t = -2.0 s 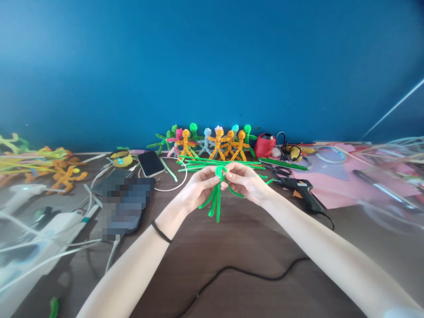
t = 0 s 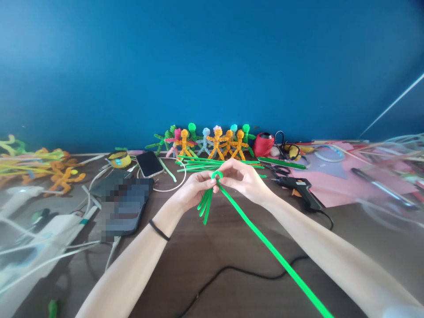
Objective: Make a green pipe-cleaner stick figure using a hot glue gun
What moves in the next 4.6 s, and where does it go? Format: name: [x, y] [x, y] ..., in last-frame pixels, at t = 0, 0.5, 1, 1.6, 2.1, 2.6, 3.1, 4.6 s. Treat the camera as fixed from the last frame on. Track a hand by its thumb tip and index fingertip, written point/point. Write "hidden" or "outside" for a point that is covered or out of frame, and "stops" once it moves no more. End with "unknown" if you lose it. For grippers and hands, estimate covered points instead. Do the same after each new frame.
green pipe-cleaner figure: [214, 184] [216, 180] [218, 184] [216, 184] [217, 184] [219, 182] [217, 185] [229, 173]
left hand: [219, 182]/[218, 180] [217, 179]/[218, 172] [218, 179]/[217, 180] [220, 178]/[214, 180] [220, 179]/[214, 180] [221, 177]/[221, 175] [221, 187]/[216, 180] [226, 177]/[230, 187]
right hand: [219, 181]/[220, 174] [224, 172]/[225, 171] [226, 183]/[226, 180] [222, 183]/[226, 180] [221, 184]/[228, 181] [221, 177]/[226, 177] [224, 175]/[226, 178] [223, 172]/[228, 174]

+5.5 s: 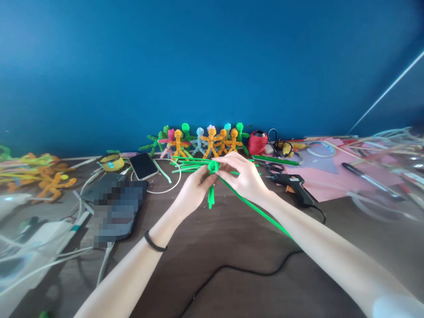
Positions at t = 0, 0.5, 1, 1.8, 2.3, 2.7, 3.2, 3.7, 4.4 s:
green pipe-cleaner figure: [213, 174] [210, 180] [205, 172] [211, 176] [208, 175] [206, 176] [204, 177] [212, 186] [219, 198]
left hand: [219, 174]/[219, 175] [217, 177]/[217, 192] [211, 170]/[213, 177] [210, 171]/[210, 176] [210, 172]/[211, 178] [209, 172]/[210, 177] [208, 174]/[207, 178] [215, 184]/[213, 193] [221, 198]/[222, 206]
right hand: [218, 172]/[212, 164] [216, 176]/[211, 171] [226, 159]/[219, 155] [218, 176]/[218, 178] [216, 175]/[215, 176] [217, 172]/[219, 175] [219, 170]/[221, 173] [224, 182]/[222, 183] [220, 183]/[220, 190]

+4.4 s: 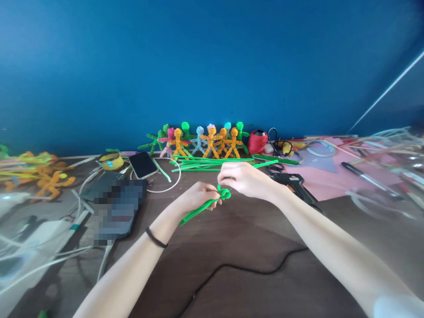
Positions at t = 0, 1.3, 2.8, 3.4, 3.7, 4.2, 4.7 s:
green pipe-cleaner figure: [219, 197] [208, 180] [201, 174] [200, 173] [202, 175] [204, 178] [206, 178]
black hot glue gun: [295, 184] [295, 184] [285, 180] [232, 167] [230, 169] stops
right hand: [220, 181]/[220, 189] [220, 175]/[223, 177] [282, 183]/[283, 187] [233, 176]/[229, 177] [228, 176]/[227, 177] [226, 179]/[232, 182] [225, 181]/[232, 178]

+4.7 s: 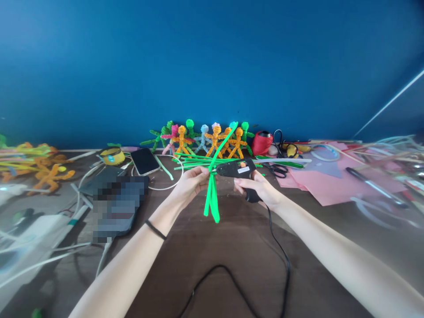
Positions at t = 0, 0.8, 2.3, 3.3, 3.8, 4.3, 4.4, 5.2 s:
green pipe-cleaner figure: [213, 177] [212, 176] [217, 180] [223, 187] [225, 188] [223, 188] [222, 186] [226, 176]
black hot glue gun: [242, 171] [241, 172] [249, 201] stops
left hand: [212, 172]/[207, 176] [213, 173]/[207, 176] [218, 174]/[212, 177] [227, 183]/[220, 178] [229, 186]/[223, 180] [225, 185]/[224, 178] [225, 184]/[224, 179] [227, 180]/[224, 183]
right hand: [234, 181]/[240, 178] [234, 181]/[239, 179] [248, 164]/[245, 167] [231, 179]/[232, 181] [227, 183]/[233, 185] [229, 183]/[230, 181] stops

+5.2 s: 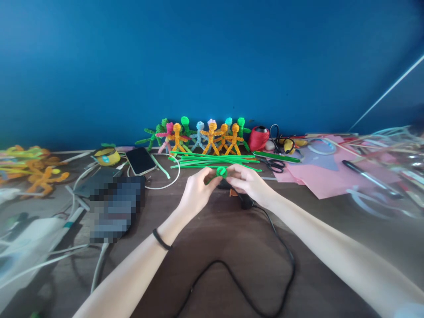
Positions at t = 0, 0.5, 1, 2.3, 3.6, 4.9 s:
green pipe-cleaner figure: [221, 173] [221, 173] [217, 177] [228, 187] [216, 191] [217, 194]
left hand: [222, 177]/[219, 180] [224, 175]/[221, 177] [222, 174]/[219, 180] [226, 189]/[229, 192] [215, 178]/[215, 163] [195, 157]/[201, 157]
right hand: [224, 178]/[224, 177] [224, 179]/[227, 177] [227, 179]/[230, 181] [231, 182]/[230, 186] [225, 189]/[229, 192] [227, 194]/[229, 195]

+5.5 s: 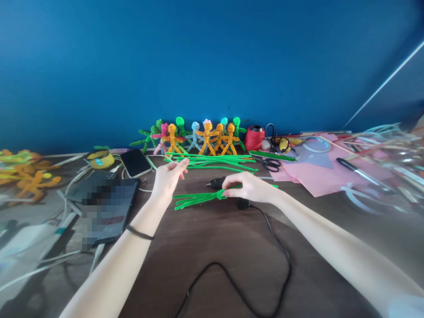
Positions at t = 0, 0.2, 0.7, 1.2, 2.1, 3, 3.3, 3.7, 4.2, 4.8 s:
green pipe-cleaner figure: [212, 196] [212, 196] [212, 196] [217, 194] [226, 200] [216, 183] [212, 184] [214, 187] [214, 188] [216, 191]
left hand: [187, 159]/[185, 174] [189, 167]/[189, 157] [195, 171]/[196, 158] [219, 196]/[220, 201] [222, 203]/[223, 213] [213, 187]/[213, 193] [214, 181]/[215, 184] [218, 182]/[217, 185] [220, 183]/[214, 178] [221, 180]/[215, 182]
right hand: [222, 195]/[224, 196] [222, 195]/[224, 196] [223, 196]/[224, 195] [223, 194]/[224, 191] [224, 190]/[225, 194] [221, 184]/[218, 187] [221, 179]/[224, 177] [223, 177]/[222, 176] [223, 180]/[219, 179] [222, 182]/[223, 180]

